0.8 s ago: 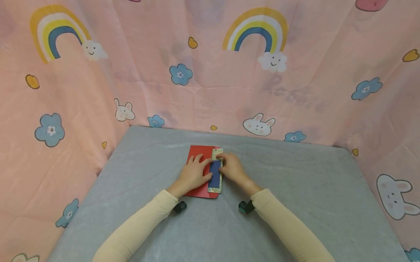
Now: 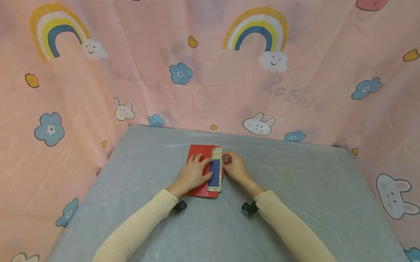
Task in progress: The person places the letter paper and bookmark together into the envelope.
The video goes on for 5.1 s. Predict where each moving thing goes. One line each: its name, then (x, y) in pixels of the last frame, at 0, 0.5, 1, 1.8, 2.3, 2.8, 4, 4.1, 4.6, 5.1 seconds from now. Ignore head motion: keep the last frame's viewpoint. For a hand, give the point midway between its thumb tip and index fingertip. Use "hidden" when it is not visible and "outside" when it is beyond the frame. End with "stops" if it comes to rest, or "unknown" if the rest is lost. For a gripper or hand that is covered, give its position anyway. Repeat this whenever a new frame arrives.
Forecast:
right hand: (228, 160) (227, 162) (225, 163) (222, 163) (221, 163) stops

